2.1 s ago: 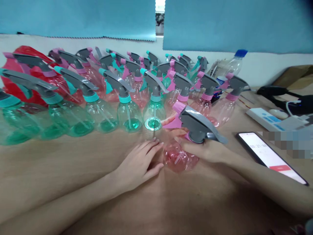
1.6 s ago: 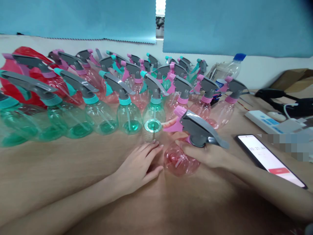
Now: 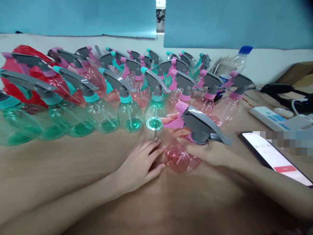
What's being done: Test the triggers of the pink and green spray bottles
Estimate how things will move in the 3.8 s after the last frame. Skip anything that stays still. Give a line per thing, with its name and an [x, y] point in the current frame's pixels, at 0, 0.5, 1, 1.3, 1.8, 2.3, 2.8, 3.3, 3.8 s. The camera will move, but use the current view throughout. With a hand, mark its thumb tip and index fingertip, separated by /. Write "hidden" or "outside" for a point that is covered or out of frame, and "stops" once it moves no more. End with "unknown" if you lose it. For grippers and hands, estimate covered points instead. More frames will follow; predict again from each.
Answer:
right hand: [181, 142]/[172, 134] [182, 141]/[181, 141] [183, 140]/[178, 138] [183, 141]/[171, 124] [182, 139]/[171, 119] [182, 138]/[170, 119] [183, 140]/[172, 136] [184, 141]/[179, 133] [183, 140]/[175, 136]

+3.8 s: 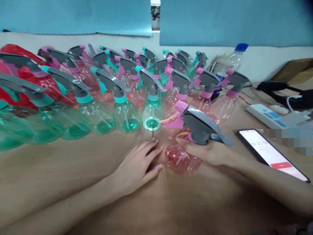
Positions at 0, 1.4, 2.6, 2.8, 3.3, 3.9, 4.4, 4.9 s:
right hand: [180, 140]/[171, 137] [179, 140]/[164, 125] [179, 141]/[179, 143] [177, 138]/[166, 121] [175, 137]/[166, 111] [177, 140]/[175, 139] [180, 140]/[179, 143] [179, 140]/[176, 135]

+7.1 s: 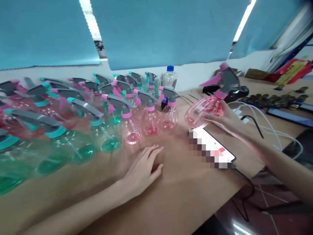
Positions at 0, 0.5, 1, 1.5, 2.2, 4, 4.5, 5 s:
pink spray bottle: [209, 104] [188, 106] [188, 112] stops
green spray bottle: outside outside outside outside outside hidden outside [40, 203]
left hand: [159, 165]/[163, 150] [174, 154]/[179, 145] [173, 154]/[179, 144] [156, 167]/[164, 161] outside/[52, 224] unknown
right hand: [201, 116]/[205, 102] [186, 113]/[187, 104] [194, 113]/[204, 94] [171, 174]/[165, 156] outside/[58, 212] outside outside outside/[11, 203]

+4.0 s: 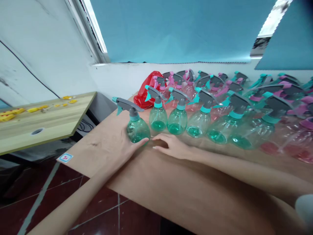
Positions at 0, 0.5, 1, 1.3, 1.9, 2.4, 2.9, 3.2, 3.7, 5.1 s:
green spray bottle: hidden [162, 135] [220, 143] [274, 153] outside outside outside outside outside outside
right hand: [154, 148]/[151, 141] [163, 153]/[166, 127] [214, 163]/[209, 134] [270, 180]/[252, 139] outside outside outside outside outside outside

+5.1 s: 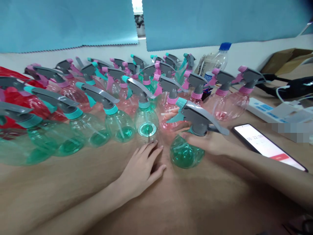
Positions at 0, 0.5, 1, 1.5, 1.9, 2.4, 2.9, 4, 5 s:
right hand: [181, 134]/[166, 112] [182, 135]/[169, 124] [182, 134]/[169, 124] [183, 134]/[181, 137] [184, 132]/[187, 139] [182, 135]/[169, 120] [181, 133]/[168, 115] [185, 136]/[170, 129] [181, 136]/[165, 119]

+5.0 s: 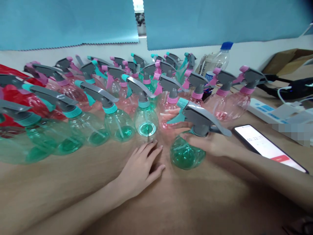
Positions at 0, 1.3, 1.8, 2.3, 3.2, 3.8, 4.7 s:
right hand: [180, 136]/[164, 119] [184, 135]/[177, 142] [184, 135]/[172, 128] [185, 134]/[187, 136] [183, 136]/[165, 117] [182, 134]/[165, 117] [184, 136]/[169, 125]

